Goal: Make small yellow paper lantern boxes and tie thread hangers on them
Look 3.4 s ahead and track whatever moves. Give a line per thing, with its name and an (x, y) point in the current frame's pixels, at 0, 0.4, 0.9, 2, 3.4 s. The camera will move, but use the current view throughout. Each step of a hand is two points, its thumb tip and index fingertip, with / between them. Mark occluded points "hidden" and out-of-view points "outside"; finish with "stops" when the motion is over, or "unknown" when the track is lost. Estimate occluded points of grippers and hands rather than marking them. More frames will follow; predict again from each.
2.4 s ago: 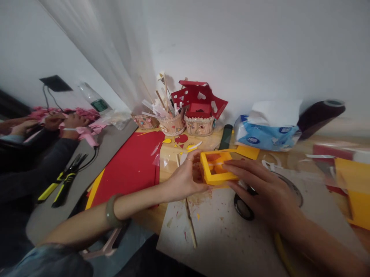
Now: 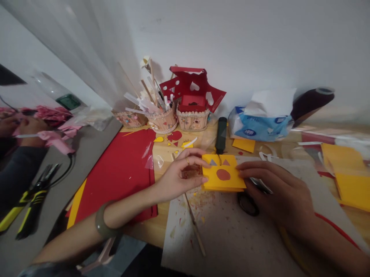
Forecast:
left hand: (208, 179)/(209, 171) (208, 180)/(212, 173) (210, 183)/(219, 176) (211, 183)/(222, 187) (209, 201)/(212, 176)
right hand: (244, 176)/(239, 176) (242, 190)/(241, 173) (231, 193)/(230, 171) (231, 193)/(239, 190) (241, 194)/(234, 170)

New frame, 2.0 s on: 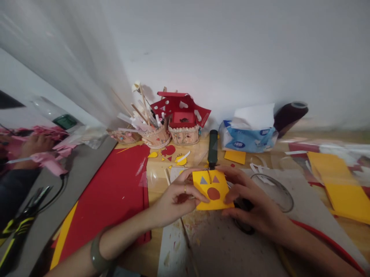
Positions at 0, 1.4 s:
left hand: (201, 201)/(210, 205) (200, 220)/(201, 193)
right hand: (221, 211)/(228, 206) (231, 210)/(221, 186)

